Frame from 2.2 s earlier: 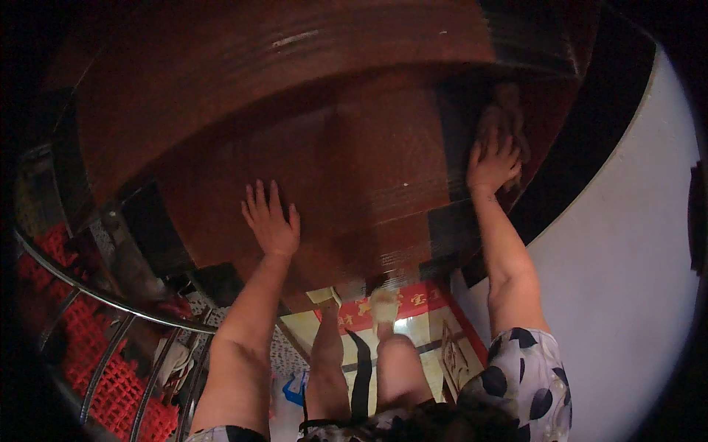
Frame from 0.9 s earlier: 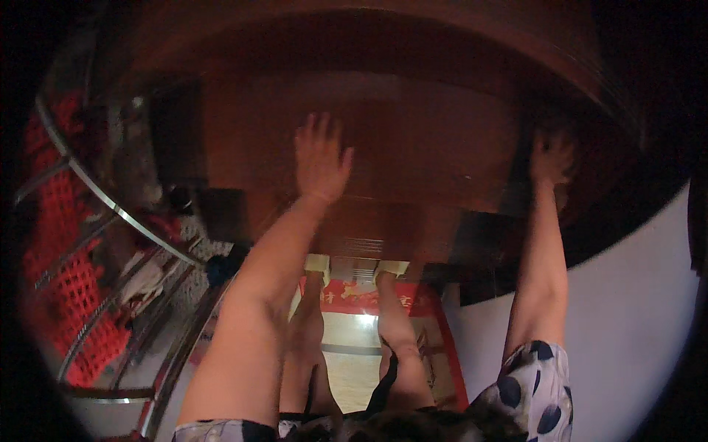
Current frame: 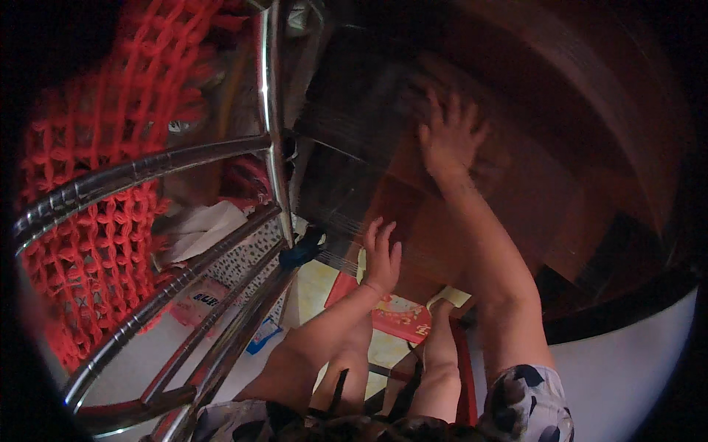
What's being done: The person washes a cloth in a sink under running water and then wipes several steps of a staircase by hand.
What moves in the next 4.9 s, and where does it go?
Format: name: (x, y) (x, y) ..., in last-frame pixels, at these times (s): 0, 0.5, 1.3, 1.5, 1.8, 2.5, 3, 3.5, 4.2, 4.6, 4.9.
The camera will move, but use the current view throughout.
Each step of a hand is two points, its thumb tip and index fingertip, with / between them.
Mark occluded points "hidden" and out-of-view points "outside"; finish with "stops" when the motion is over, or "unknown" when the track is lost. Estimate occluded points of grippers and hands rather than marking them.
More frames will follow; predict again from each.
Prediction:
brown cleaning cloth: (445, 105) (358, 101) (594, 241) (601, 262) (591, 259) (561, 230) (611, 239) (576, 253) (544, 235) (547, 211) (460, 145)
left hand: (398, 242)/(392, 222) (376, 223)/(372, 208) (460, 171)/(434, 127) (465, 185)/(429, 125) (460, 190)/(426, 128) unknown
right hand: (427, 125)/(436, 91) (344, 135)/(324, 116) (576, 243)/(588, 229) (588, 255)/(603, 253) (581, 235)/(599, 237) (542, 237)/(560, 218) (598, 236)/(614, 231) (564, 255)/(582, 252) (570, 245)/(583, 237) (521, 185)/(547, 172) (428, 128)/(451, 96)

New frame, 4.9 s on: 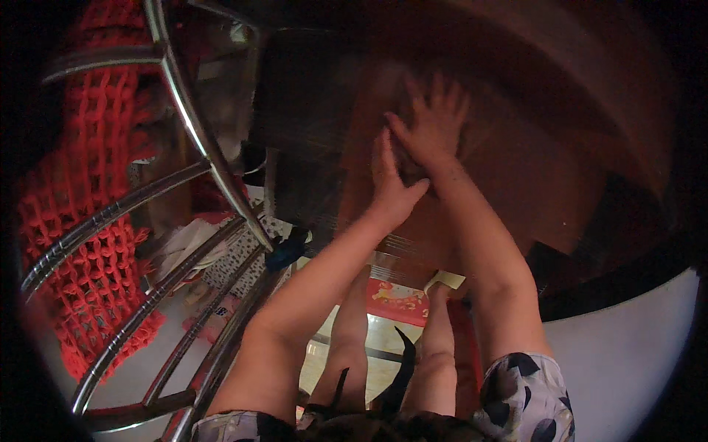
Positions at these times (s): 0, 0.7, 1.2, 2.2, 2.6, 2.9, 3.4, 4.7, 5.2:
brown cleaning cloth: (429, 127) (306, 100) (501, 174) (653, 222) (650, 185) (650, 147) (645, 158) (583, 76) (651, 167)
left hand: (420, 180)/(386, 130) (333, 192)/(330, 179) (449, 205)/(450, 208) (573, 40)/(565, 15) (576, 44)/(556, 7) (571, 51)/(554, 17) (567, 46)/(550, 13) (558, 37)/(541, 13) (562, 38)/(544, 15)
right hand: (390, 113)/(410, 75) (308, 156)/(298, 121) (475, 192)/(488, 162) (655, 235)/(667, 231) (651, 160)/(666, 158) (650, 129)/(657, 121) (644, 147)/(652, 136) (588, 51)/(604, 36) (656, 157)/(666, 145)

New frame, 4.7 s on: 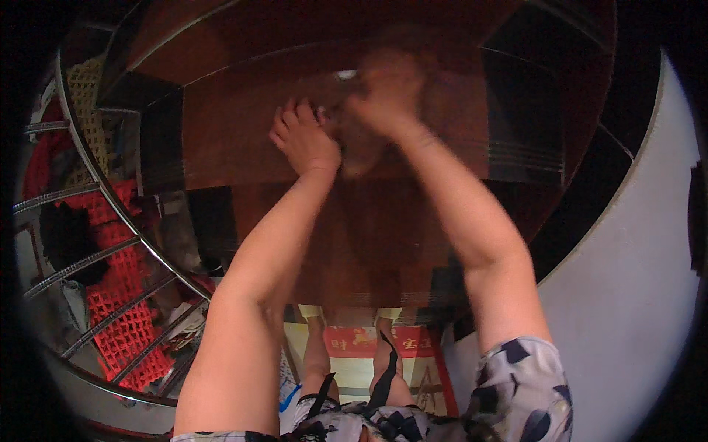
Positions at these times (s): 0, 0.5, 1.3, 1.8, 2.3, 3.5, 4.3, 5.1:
brown cleaning cloth: (371, 116) (520, 131) (372, 86) (373, 91) (301, 100) (337, 99) (176, 149) (545, 142)
left hand: (323, 109)/(304, 100) (325, 108)/(306, 100) (344, 128)/(332, 114) (188, 167)/(178, 184) (192, 155)/(215, 181) (170, 169)/(203, 182) (198, 216)/(217, 217) (247, 133)/(256, 162)
right hand: (364, 90)/(378, 58) (522, 117)/(531, 93) (367, 116)/(357, 85) (365, 113)/(361, 81) (301, 140)/(282, 106) (317, 133)/(317, 89) (191, 190)/(174, 164) (537, 114)/(565, 111)

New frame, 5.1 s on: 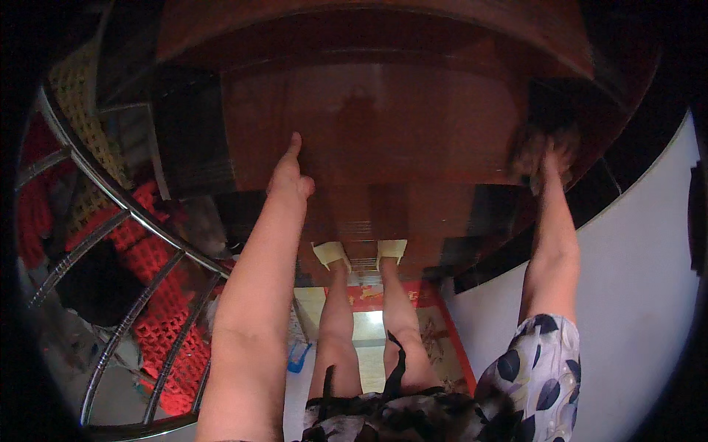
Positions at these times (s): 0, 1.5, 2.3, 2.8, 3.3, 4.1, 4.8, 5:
brown cleaning cloth: (544, 152) (389, 115) (521, 198) (424, 135) (423, 111) (344, 131) (412, 120) (429, 118)
left hand: (295, 133)/(295, 156) (277, 142)/(290, 162) (273, 138)/(295, 151) (272, 132)/(293, 149) (282, 129)/(295, 167) (302, 373)/(306, 366) outside unknown
right hand: (543, 131)/(566, 131) (340, 114)/(362, 77) (522, 195)/(531, 179) (425, 137)/(437, 115) (396, 136)/(423, 103) (359, 178)/(351, 134) unknown

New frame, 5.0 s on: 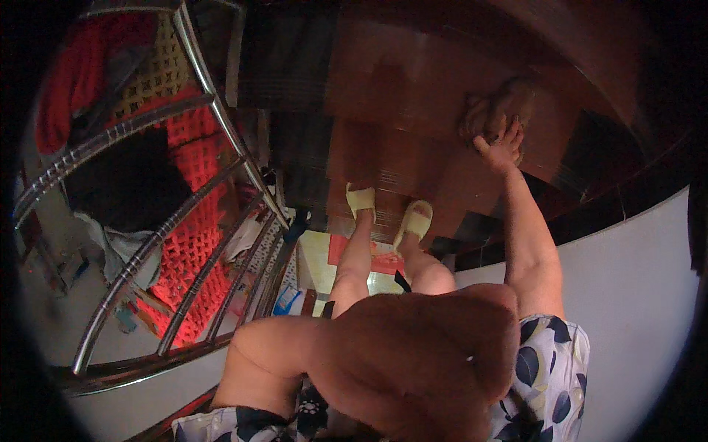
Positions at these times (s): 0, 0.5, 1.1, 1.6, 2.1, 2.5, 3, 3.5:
brown cleaning cloth: (498, 110) (495, 110) (424, 173) (385, 275) (350, 284) (337, 240) (377, 248) (336, 312)
left hand: outside (467, 278)/(469, 266) (355, 257)/(353, 247) (356, 286)/(388, 247) (288, 299)/(314, 263) (348, 289)/(335, 238) (394, 265)/(386, 237) (315, 331)/(310, 303)
right hand: (474, 137)/(503, 112) (471, 138)/(501, 112) (454, 196)/(440, 174) (448, 228)/(378, 233) (402, 281)/(360, 221) (389, 222)/(372, 182) (392, 233)/(370, 210) (338, 313)/(317, 278)

